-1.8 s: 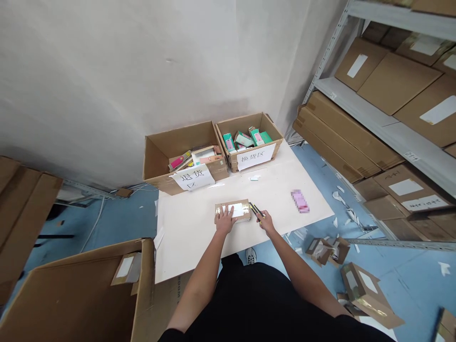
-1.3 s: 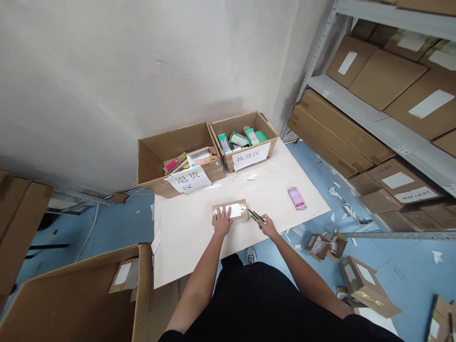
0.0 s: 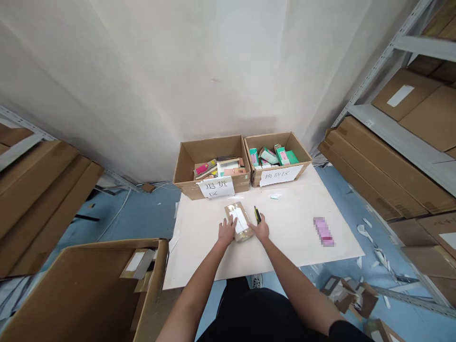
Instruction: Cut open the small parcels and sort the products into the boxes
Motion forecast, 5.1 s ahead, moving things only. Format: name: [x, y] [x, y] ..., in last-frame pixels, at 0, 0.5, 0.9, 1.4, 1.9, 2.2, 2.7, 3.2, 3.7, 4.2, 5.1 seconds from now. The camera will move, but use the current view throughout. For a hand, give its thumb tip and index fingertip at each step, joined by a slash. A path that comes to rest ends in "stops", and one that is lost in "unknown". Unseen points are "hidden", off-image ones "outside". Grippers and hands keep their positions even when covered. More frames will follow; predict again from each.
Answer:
small brown cardboard parcel: [239, 221] [238, 219] [243, 223] [243, 223] [246, 223] [258, 227] [238, 225] [241, 221] stops
black and yellow utility knife: [257, 216] [270, 227] [269, 234] [269, 237] [266, 218] [273, 221] [259, 228] [254, 226] [253, 223] [241, 212] [252, 228]
left hand: [235, 237]/[238, 219] [239, 233]/[243, 217] [250, 233]/[247, 220] [251, 233]/[246, 220] [242, 231]/[239, 222] [252, 241]/[252, 230] [233, 232]/[227, 223] [232, 229]/[227, 219] [238, 234]/[236, 212] [248, 230]/[239, 214] [246, 232]/[238, 215]
right hand: [249, 224]/[259, 214] [268, 222]/[270, 225] [264, 224]/[267, 234] [266, 231]/[269, 241] [259, 220]/[265, 223] [267, 215]/[268, 220] [256, 219]/[255, 225] [252, 219]/[251, 224] [249, 221]/[250, 219] [240, 217]/[239, 209] [250, 238]/[248, 229]

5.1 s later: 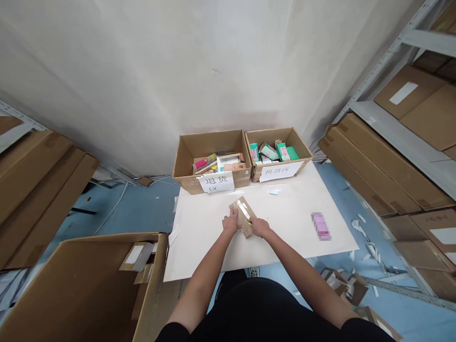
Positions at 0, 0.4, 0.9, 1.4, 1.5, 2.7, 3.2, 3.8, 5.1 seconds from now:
black and yellow utility knife: [252, 222] [261, 232] [278, 232] [272, 226] [272, 227] [264, 206] [264, 217] [273, 224] [283, 230]
left hand: [246, 226]/[238, 210] [245, 225]/[238, 209] [251, 224]/[244, 213] [252, 225]/[248, 214] [252, 225]/[248, 213] [239, 219]/[235, 219] [239, 232]/[241, 214] [248, 230]/[245, 217] [243, 226]/[235, 215]
right hand: [250, 232]/[248, 223] [264, 239]/[259, 229] [275, 235]/[276, 225] [270, 227]/[270, 219] [269, 225]/[269, 218] [255, 205]/[266, 200] [252, 223]/[264, 213] [269, 217]/[270, 220] [286, 227]/[290, 225]

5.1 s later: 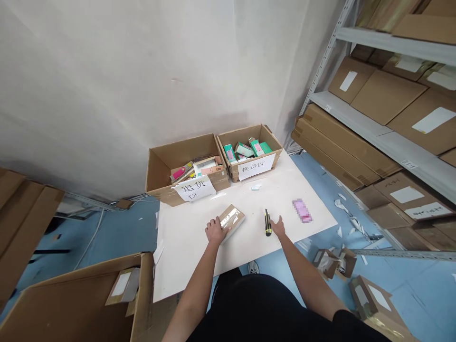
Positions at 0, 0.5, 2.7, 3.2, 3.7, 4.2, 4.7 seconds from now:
small brown cardboard parcel: [228, 221] [229, 226] [227, 227] [231, 226] [227, 230] [213, 225] [219, 219]
green and white product carton: hidden hidden [225, 224] [225, 224] [225, 224] [225, 224] [210, 220]
left hand: [229, 227]/[219, 219] [224, 227]/[218, 227] [216, 228]/[217, 229] [222, 233]/[226, 227] [230, 253]/[228, 244] [215, 247]/[216, 246] [217, 241]/[219, 240]
right hand: [270, 220]/[275, 216] [230, 223]/[240, 211] [230, 238]/[237, 216] [241, 231]/[244, 218] [236, 219]/[231, 205] [217, 217]/[210, 207] [221, 232]/[221, 229]

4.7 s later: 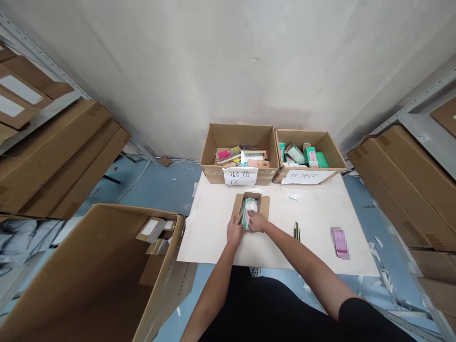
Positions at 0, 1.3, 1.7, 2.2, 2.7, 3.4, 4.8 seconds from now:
small brown cardboard parcel: [250, 212] [250, 215] [251, 214] [251, 216] [237, 215] [226, 216] [226, 220]
green and white product carton: [249, 212] [249, 208] [251, 209] [249, 211] [250, 204] [268, 222] [265, 219]
left hand: [243, 232]/[245, 231] [243, 233]/[245, 232] [244, 232]/[248, 232] [246, 233]/[248, 232] [236, 229]/[237, 225] [235, 227]/[235, 213] [264, 223]/[264, 208]
right hand: [248, 225]/[248, 221] [246, 205]/[247, 201] [244, 209]/[246, 200] [249, 209]/[246, 200] [248, 207]/[244, 194] [269, 217]/[268, 207] [269, 213]/[274, 204]

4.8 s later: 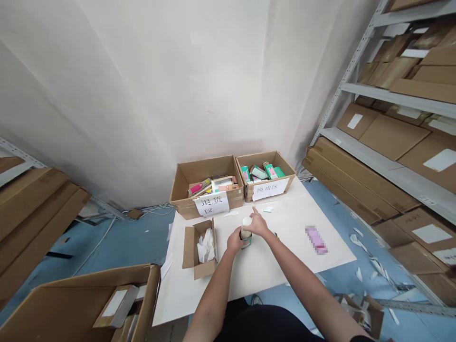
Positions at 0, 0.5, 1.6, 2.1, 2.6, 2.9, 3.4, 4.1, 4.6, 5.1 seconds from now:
green and white product carton: [245, 238] [252, 243] [252, 243] [252, 243] [252, 243] [248, 241] [247, 240] [248, 228] [258, 182] [261, 172]
white cylindrical bottle: [247, 227] [256, 216] [252, 208] [250, 212] [250, 217] [247, 225] [245, 232] [246, 223] [260, 175] hidden
left hand: [246, 244]/[243, 229] [252, 228]/[237, 207] [258, 206]/[235, 184] [257, 208]/[235, 185] [253, 214]/[240, 194] [248, 225]/[243, 212] [248, 236]/[245, 223] [247, 228]/[242, 221] [261, 180]/[256, 175] [275, 161]/[267, 150]
right hand: [245, 230]/[248, 221] [254, 212]/[257, 196] [249, 231]/[258, 198] [251, 234]/[264, 200] [253, 236]/[260, 209] [254, 247]/[259, 226] unknown

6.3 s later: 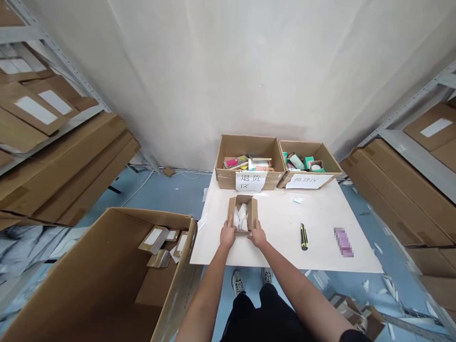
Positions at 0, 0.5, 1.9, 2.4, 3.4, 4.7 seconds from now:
small brown cardboard parcel: [242, 215] [300, 194] hidden hidden hidden hidden
small taped parcel with white label: hidden hidden hidden hidden [119, 307] [193, 241]
left hand: [236, 235]/[237, 234] [290, 214]/[291, 214] [444, 288]/[454, 282] [281, 247]/[281, 230] [52, 341]/[35, 328] [190, 253]/[181, 252]
right hand: [249, 238]/[246, 231] [307, 219]/[305, 215] outside [302, 242]/[300, 225] [104, 283]/[84, 271] [195, 235]/[188, 228]

